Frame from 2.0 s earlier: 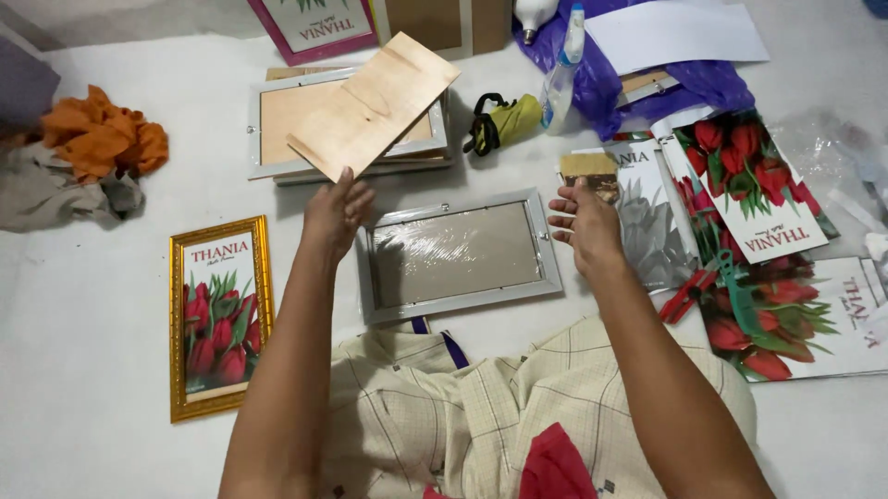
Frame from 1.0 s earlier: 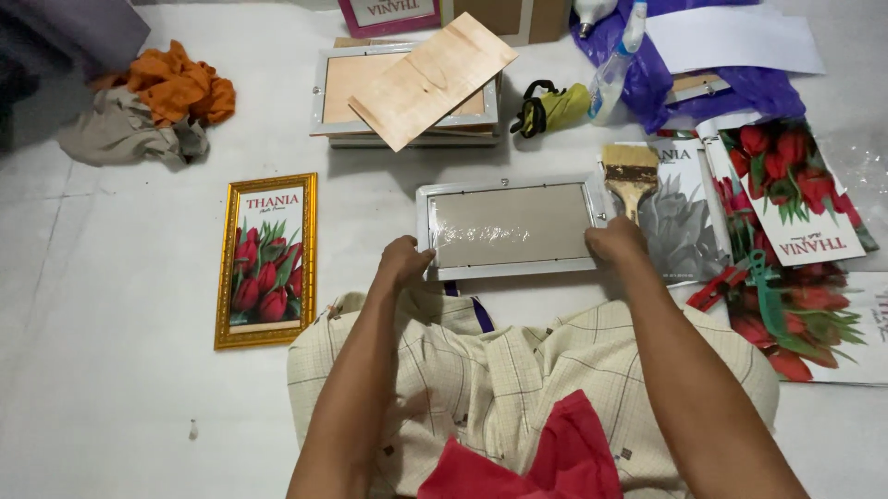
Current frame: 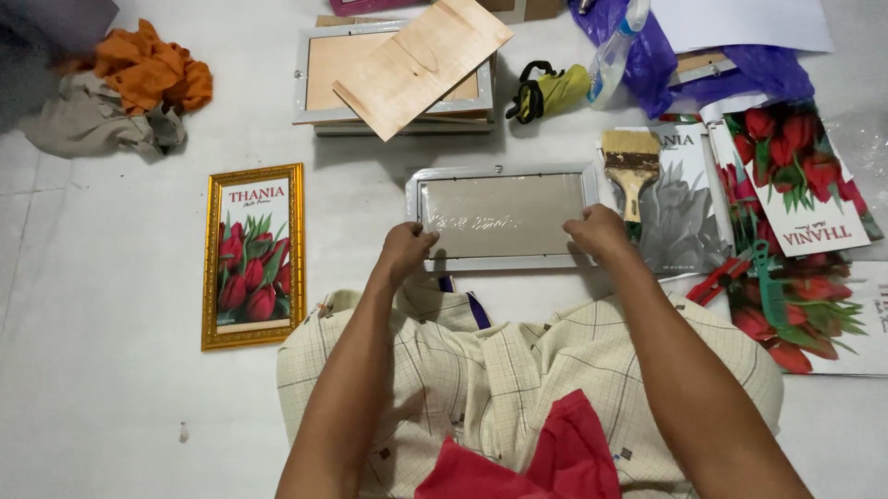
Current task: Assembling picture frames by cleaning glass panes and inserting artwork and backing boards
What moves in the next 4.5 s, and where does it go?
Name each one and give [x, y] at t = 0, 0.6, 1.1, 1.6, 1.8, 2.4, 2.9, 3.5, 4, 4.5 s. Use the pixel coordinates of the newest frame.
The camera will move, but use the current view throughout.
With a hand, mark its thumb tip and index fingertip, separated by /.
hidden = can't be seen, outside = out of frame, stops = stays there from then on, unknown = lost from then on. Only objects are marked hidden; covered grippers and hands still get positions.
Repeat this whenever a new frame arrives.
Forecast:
silver picture frame: [504, 218] [502, 217] [502, 217] [499, 215] [500, 213] [500, 217] [492, 215] [484, 213] stops
red tulip THANIA print with gray back: [504, 216] [503, 208] [512, 198] [676, 161] [685, 175] [676, 195] [669, 192] [705, 186] [690, 190] [689, 188]
left hand: [439, 238]/[425, 234] [441, 229]/[437, 224] [452, 213]/[468, 204] [417, 227]/[384, 219] [423, 234]/[393, 230] [416, 236]/[398, 236] [410, 249]/[405, 247] [402, 247]/[393, 244] [395, 240]/[388, 240] [401, 241]/[388, 238]
right hand: [565, 229]/[583, 220] [509, 242]/[527, 205] [524, 235]/[516, 195] [714, 165]/[722, 161] [744, 177]/[758, 173] [740, 201]/[749, 207] [743, 204]/[745, 210] [794, 212]/[808, 216] [636, 247]/[657, 241] [611, 237]/[642, 239]

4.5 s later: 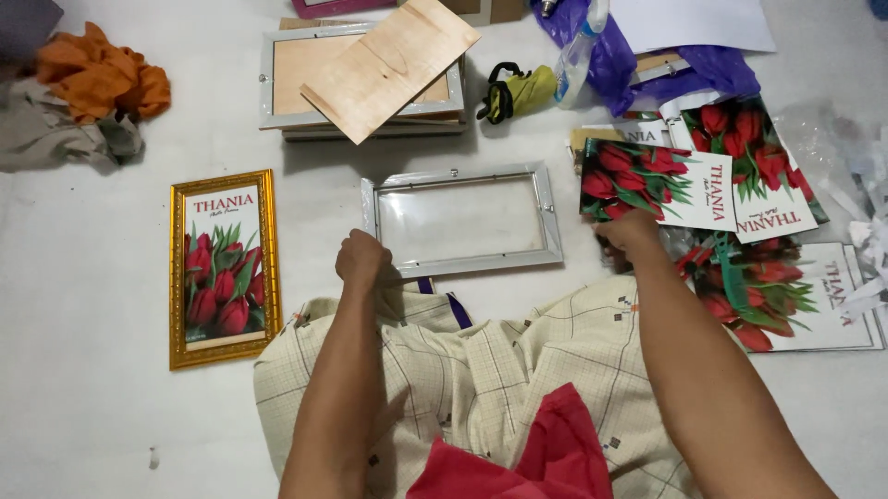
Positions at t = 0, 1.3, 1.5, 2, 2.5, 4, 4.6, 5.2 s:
wide wooden paintbrush: [590, 139] [641, 229] [714, 237] [624, 184] [514, 220] [473, 222] [454, 198] [431, 209]
left hand: [377, 247]/[363, 245] [384, 255]/[372, 248] [384, 256]/[372, 250] [383, 254]/[373, 251] [413, 235]/[387, 215] [450, 222]/[453, 238] [425, 194]/[430, 219] [399, 205]/[404, 215]
right hand: [585, 235]/[614, 235] [696, 201]/[719, 217] [706, 188]/[728, 193] [677, 167]/[662, 167] [502, 213]/[516, 215] [512, 233]/[503, 223] [519, 238]/[517, 226] [541, 245]/[523, 245]

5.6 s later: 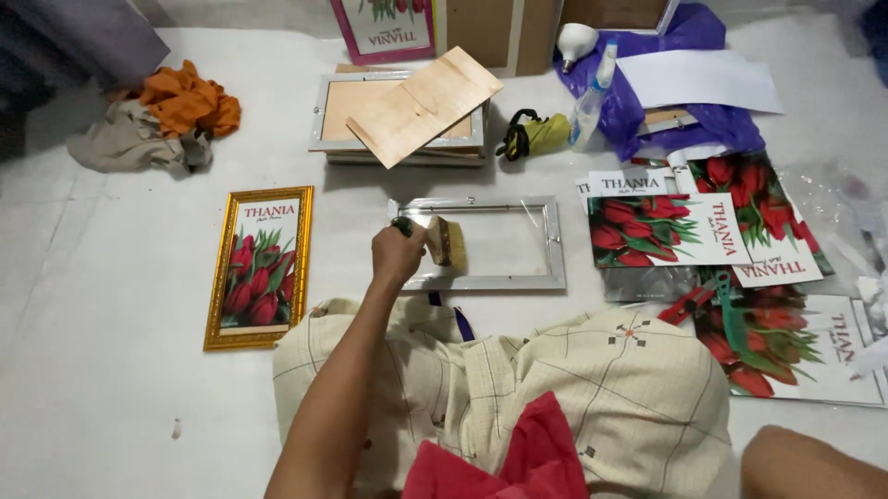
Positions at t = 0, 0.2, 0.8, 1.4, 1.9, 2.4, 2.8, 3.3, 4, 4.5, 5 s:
silver picture frame: [476, 243] [476, 243] [476, 243] [469, 251] [457, 252] stops
wide wooden paintbrush: [436, 240] [440, 240] [477, 252] [403, 243] [475, 230] [443, 243] [378, 228] [398, 212] [486, 231] [441, 229] [465, 235]
left hand: [417, 231]/[421, 249] [427, 228]/[424, 251] [459, 242]/[464, 265] [382, 225]/[383, 243] [451, 219]/[454, 239] [410, 231]/[415, 249] [366, 218]/[359, 247] [385, 201]/[385, 229] [461, 225]/[459, 234] [420, 222]/[419, 232] [443, 225]/[444, 238]

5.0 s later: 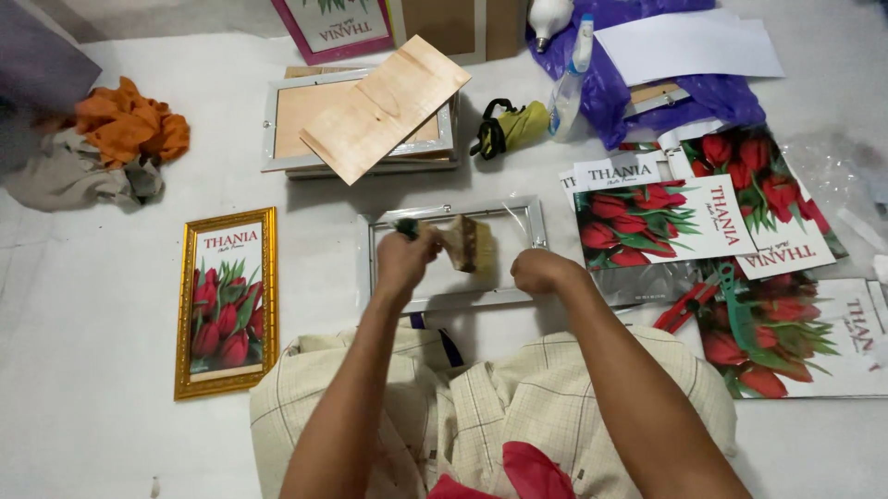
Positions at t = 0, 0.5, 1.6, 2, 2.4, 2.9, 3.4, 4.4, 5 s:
wide wooden paintbrush: [458, 243] [389, 229] [486, 252] [369, 241] [478, 248] [467, 237] [390, 228] [489, 251] [511, 256]
left hand: [434, 235]/[437, 248] [396, 218]/[388, 249] [461, 239]/[464, 251] [366, 228]/[365, 250] [451, 238]/[457, 254] [440, 231]/[442, 239] [369, 224]/[373, 243] [441, 278]/[414, 240] [375, 321]/[349, 266]
right hand: [523, 285]/[519, 284] [530, 255]/[521, 253] [559, 201]/[542, 195] [556, 202]/[541, 196] [559, 197]/[543, 191] [554, 196]/[541, 190] [547, 198]/[536, 192] [471, 268]/[474, 253] [509, 271]/[507, 243]

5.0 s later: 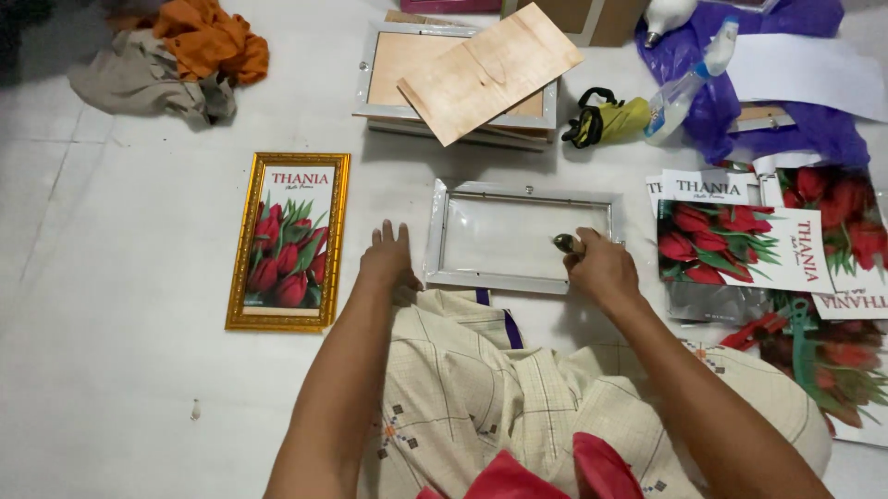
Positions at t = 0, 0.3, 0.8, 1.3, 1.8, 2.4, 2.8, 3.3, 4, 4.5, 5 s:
wide wooden paintbrush: [577, 247] [506, 238] [472, 236] [462, 226] [479, 195] [585, 246] [480, 232] [570, 226] [472, 199] [467, 207] [601, 221]
right hand: [574, 262]/[574, 233] [495, 256]/[492, 236] [463, 228]/[469, 236] [456, 205]/[459, 202] [472, 195]/[473, 188] [579, 262]/[568, 237] [483, 226]/[478, 212] [556, 224]/[563, 229] [466, 188]/[467, 189] [468, 200]/[469, 203] [588, 231]/[596, 232]

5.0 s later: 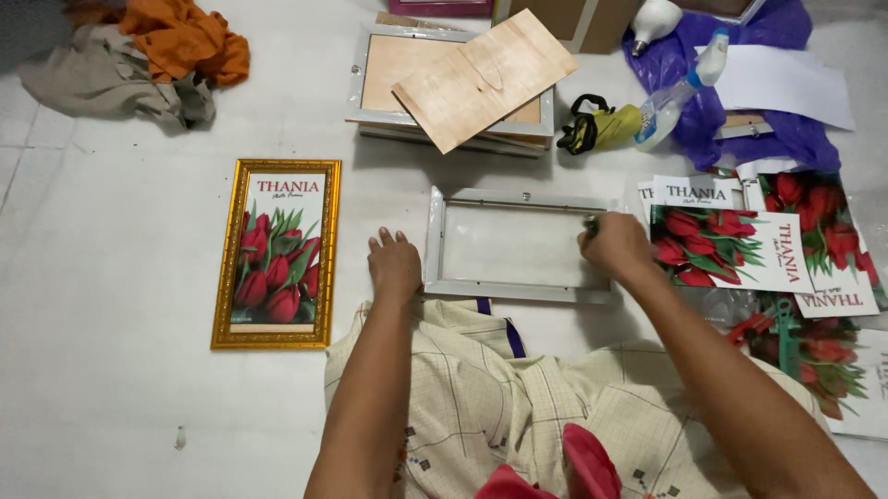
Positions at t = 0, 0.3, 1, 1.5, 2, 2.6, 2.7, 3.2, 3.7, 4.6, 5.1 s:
wide wooden paintbrush: [594, 229] [473, 241] [477, 239] [580, 265] [620, 306] [583, 344] [579, 341] stops
left hand: [415, 284]/[396, 235] [413, 285]/[395, 237] [411, 281]/[395, 237] [405, 283]/[392, 233] [400, 282]/[393, 231] [404, 282]/[392, 230] [406, 279]/[391, 229] [421, 267]/[408, 266] [425, 253]/[395, 239] [432, 251]/[404, 219] [519, 263]/[491, 250]
right hand: [582, 238]/[589, 240] [473, 255]/[464, 243] [479, 231]/[477, 236] [576, 266]/[567, 247] [618, 279]/[614, 274] [607, 335]/[603, 330] [604, 326]/[610, 320] [602, 317]/[609, 316] [629, 261]/[633, 260] [593, 254]/[592, 223] [589, 246]/[594, 207]

